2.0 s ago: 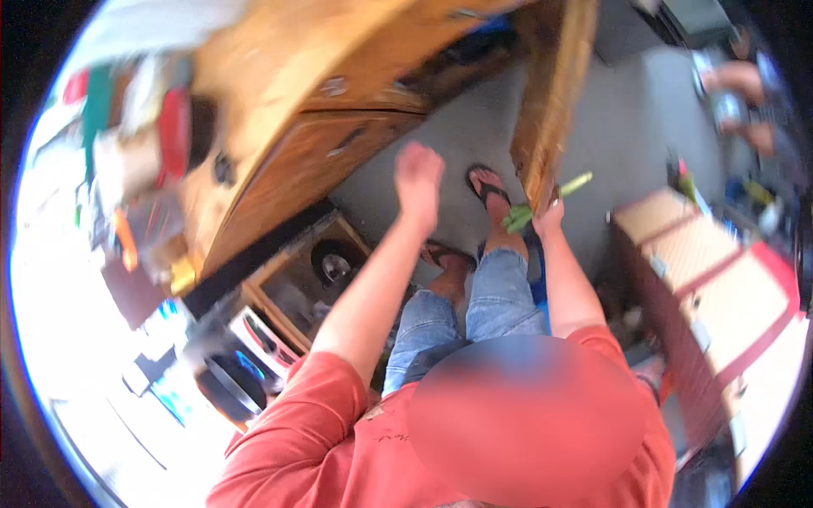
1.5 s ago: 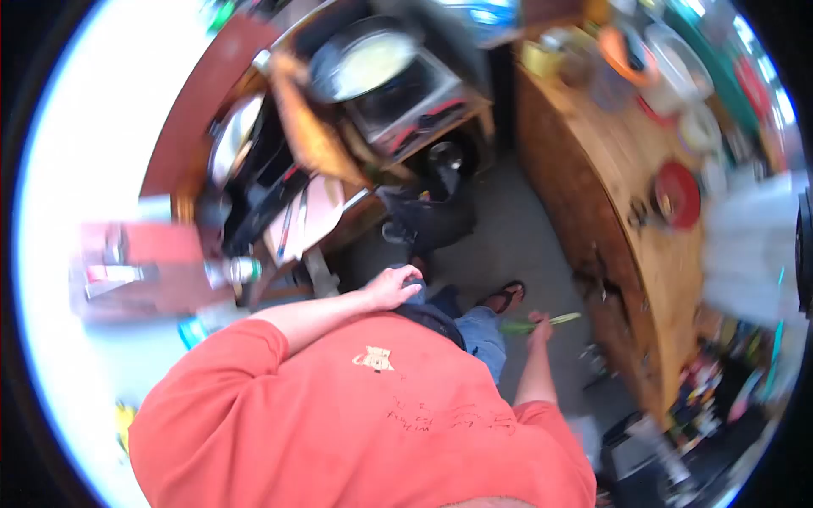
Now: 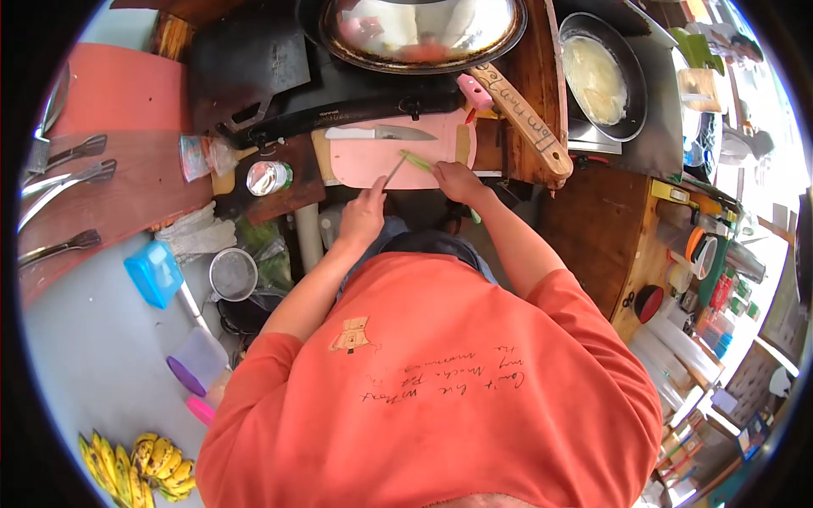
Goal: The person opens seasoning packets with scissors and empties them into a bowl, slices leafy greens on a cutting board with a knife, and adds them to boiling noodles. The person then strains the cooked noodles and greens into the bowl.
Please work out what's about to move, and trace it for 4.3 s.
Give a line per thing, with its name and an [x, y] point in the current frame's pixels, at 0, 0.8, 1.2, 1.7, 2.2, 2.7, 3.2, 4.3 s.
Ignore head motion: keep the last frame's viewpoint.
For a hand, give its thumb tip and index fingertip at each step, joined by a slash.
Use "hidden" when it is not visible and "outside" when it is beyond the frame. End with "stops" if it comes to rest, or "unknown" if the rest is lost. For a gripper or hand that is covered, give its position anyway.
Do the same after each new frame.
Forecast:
bunch of leafy greens: [432, 169] [491, 201] [548, 269] [527, 255] [427, 156] [400, 152] [407, 155] [421, 156]
blue-handled knife: [391, 174] [515, 211] [554, 226] [470, 204] [360, 133] [375, 159] [397, 162] [431, 175]
left hand: [381, 194]/[380, 177] [401, 158]/[400, 149] [513, 212]/[511, 207] [435, 200]/[442, 188] [345, 150]/[336, 146] [372, 189]/[373, 169] [387, 190]/[386, 173] [419, 196]/[419, 180]
right hand: [433, 169]/[439, 174] [489, 199]/[493, 205] [548, 264]/[545, 273] [527, 255]/[529, 261] [429, 163]/[439, 161] [405, 157]/[410, 148] [414, 162]/[413, 156] [447, 171]/[446, 166]

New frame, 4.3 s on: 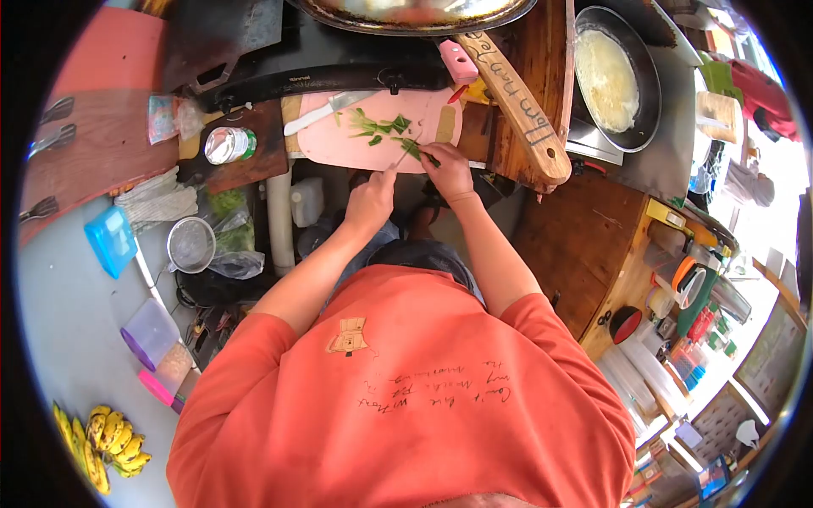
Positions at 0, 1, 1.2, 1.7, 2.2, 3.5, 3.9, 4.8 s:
bunch of leafy greens: [396, 136] [392, 130] [393, 129] [392, 129] [398, 127] [577, 66] [606, 64] [606, 64]
blue-handled knife: [401, 157] [404, 156] [409, 147] [338, 151] [351, 114] [325, 124] stops
left hand: [387, 180]/[390, 162] [393, 178]/[394, 162] [395, 177]/[395, 164] [346, 168]/[343, 157] [335, 139]/[338, 130] [674, 183]/[688, 161] [715, 144]/[736, 116] [398, 124]/[396, 111]
right hand: [423, 155]/[423, 150] [420, 159]/[426, 154] [421, 159]/[431, 151] [423, 158]/[431, 121] [418, 143]/[412, 105] [676, 197]/[699, 163] [678, 150]/[686, 121] [415, 178]/[387, 173]

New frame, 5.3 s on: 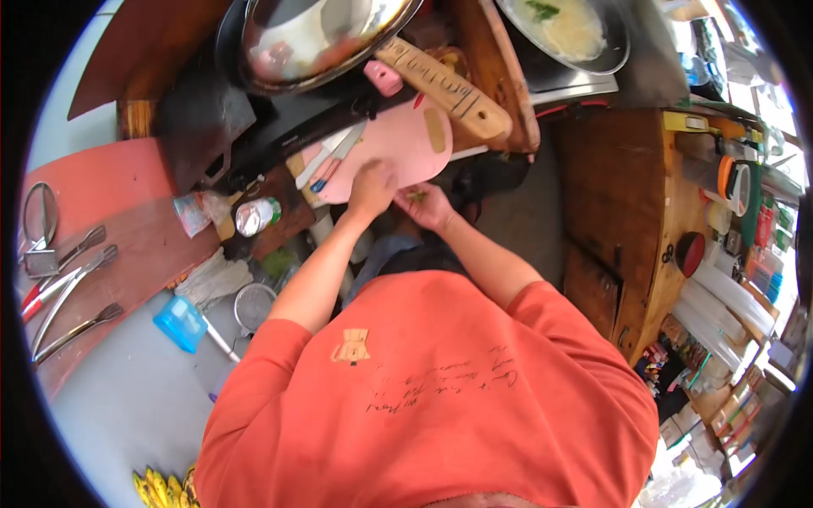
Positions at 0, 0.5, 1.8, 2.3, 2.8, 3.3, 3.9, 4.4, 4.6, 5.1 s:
round metal mesh strainer: [255, 307] [255, 307] [248, 321] [261, 325] [306, 220] [272, 232] [557, 388] [694, 278] [700, 260] [684, 183]
metal tongs: [79, 331] [79, 331] [79, 331] [79, 331] [67, 322] [49, 333] outside [583, 30] [605, 49] [597, 51]
left hand: [392, 175]/[391, 168] [375, 244]/[374, 236] [259, 335]/[264, 340] [208, 364]/[198, 362] [55, 343]/[56, 345] unknown
right hand: [413, 180]/[403, 180] [558, 176]/[577, 197] [250, 347]/[244, 350] [242, 317]/[243, 304] [307, 210]/[332, 205] [271, 232]/[291, 226] [630, 387]/[624, 371] [704, 285]/[702, 276] [713, 267]/[709, 258] [710, 191]/[698, 187]

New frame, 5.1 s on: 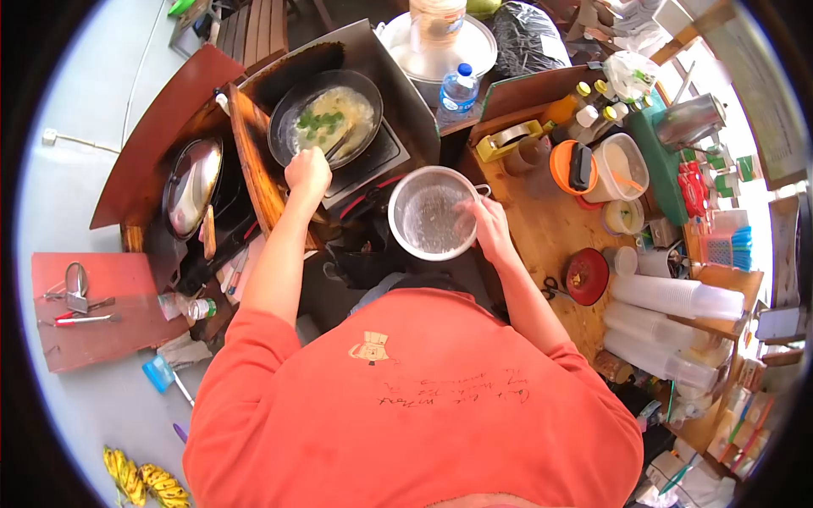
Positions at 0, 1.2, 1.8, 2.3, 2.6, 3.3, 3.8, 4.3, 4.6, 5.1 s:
round metal mesh strainer: [434, 213] [335, 127] [347, 121] [347, 119] [335, 127] [350, 127] [353, 124] [350, 119] [341, 123] [345, 115]
metal tongs: [335, 147] [275, 151] [300, 148] [263, 155] [251, 140] [299, 146] [303, 149] [263, 145] [266, 134] [273, 167]
yellow noodles: [343, 117] [338, 137] [352, 132] [343, 130] [329, 131] [358, 136] [360, 134] [341, 128] [333, 124] [351, 123]
left hand: [316, 163]/[315, 165] [267, 184]/[256, 186] [284, 170]/[286, 174] [254, 188]/[250, 192] [245, 180]/[241, 181] [292, 173]/[281, 169] [289, 171]/[289, 175] [254, 181]/[249, 185] [261, 172]/[255, 172] [270, 195]/[257, 195]
right hand: [470, 204]/[458, 207] [354, 110]/[362, 125] [367, 105]/[374, 121] [368, 103]/[373, 117] [356, 112]/[361, 124] [369, 110]/[376, 124] [376, 106]/[381, 119] [370, 105]/[376, 117] [365, 111]/[366, 121] [370, 103]/[372, 114]

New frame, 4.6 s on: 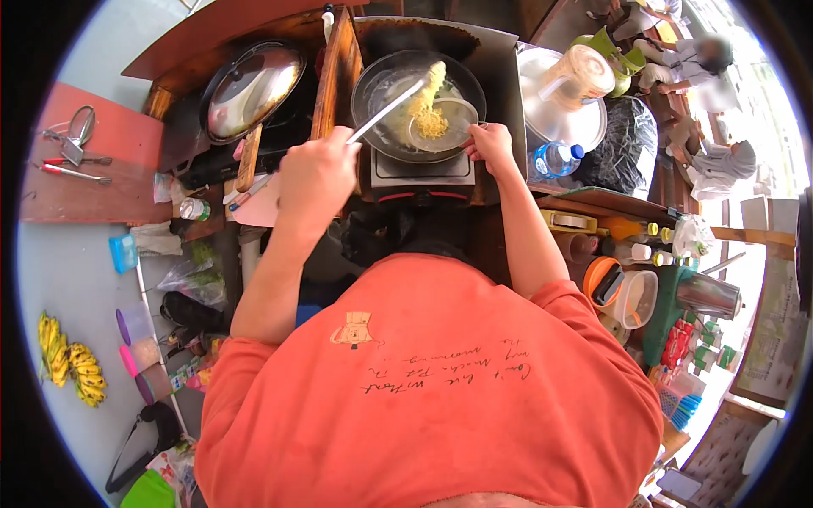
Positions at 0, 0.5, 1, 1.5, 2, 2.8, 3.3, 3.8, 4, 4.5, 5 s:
round metal mesh strainer: [442, 126] [452, 121] [469, 104] [445, 110] [451, 102] [475, 102] [482, 107] [490, 110] stops
metal tongs: [385, 112] [364, 141] [388, 104] [414, 123] [352, 119] [399, 129] [413, 135] [417, 140] [413, 136] [410, 139] [401, 150]
yellow noodles: [429, 117] [442, 121] [455, 107] [435, 109] [445, 100] [471, 98] [478, 104] [486, 106] stops
left hand: [357, 148]/[348, 143] [345, 167]/[331, 159] [368, 125]/[357, 124] [384, 133]/[374, 130] [329, 153]/[311, 144] [396, 151]/[391, 147] [396, 141]/[394, 143] [389, 148]/[388, 146] [385, 152]/[383, 149] [388, 160]/[377, 155] [386, 171]/[368, 164]
right hand: [471, 129]/[467, 139] [481, 127]/[477, 138] [502, 105]/[499, 113] [477, 114]/[471, 122] [488, 115]/[476, 123] [515, 118]/[500, 125] [521, 127]/[506, 133] [528, 129]/[514, 136] [528, 131]/[514, 138] [530, 132]/[516, 139] [529, 137]/[515, 145]

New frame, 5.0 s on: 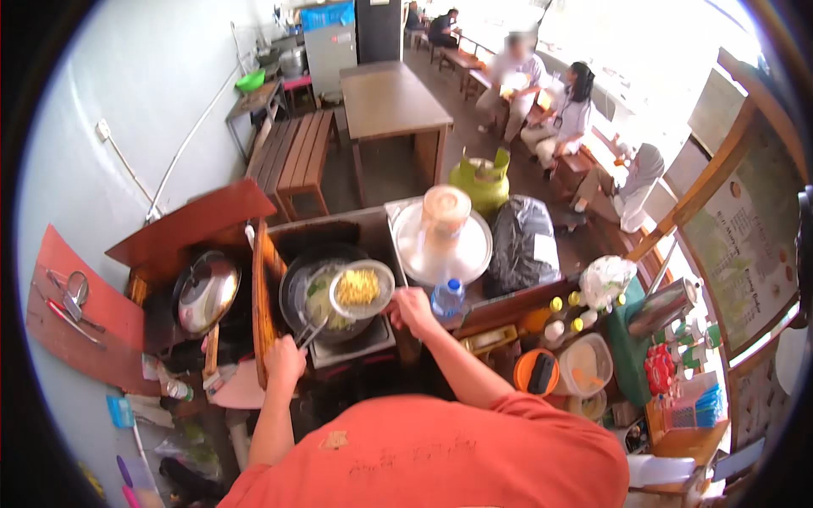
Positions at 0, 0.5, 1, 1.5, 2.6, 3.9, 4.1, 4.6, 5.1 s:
round metal mesh strainer: [362, 290] [359, 293] [357, 296] [358, 293] [352, 270] [343, 303] [327, 298] [340, 286] [349, 299]
metal tongs: [311, 334] [309, 337] [307, 342] [306, 339] [323, 300] [251, 265] [264, 282] [276, 305] [292, 289]
yellow noodles: [358, 287] [355, 290] [352, 294] [353, 290] [348, 268] [341, 301] [320, 295] [337, 286] [347, 299]
left hand: [305, 352]/[291, 349] [304, 363]/[293, 362] [304, 366]/[293, 363] [303, 368]/[292, 354] [302, 310]/[303, 306] [219, 299]/[220, 284] [242, 313]/[240, 296] [256, 326]/[252, 307] [261, 308]/[266, 294]
right hand: [395, 295]/[387, 305] [392, 299]/[385, 309] [390, 303]/[383, 313] [391, 303]/[382, 312] [387, 278]/[376, 283] [365, 308]/[357, 318] [355, 303]/[346, 311] [369, 291]/[363, 299] [365, 307]/[361, 316]

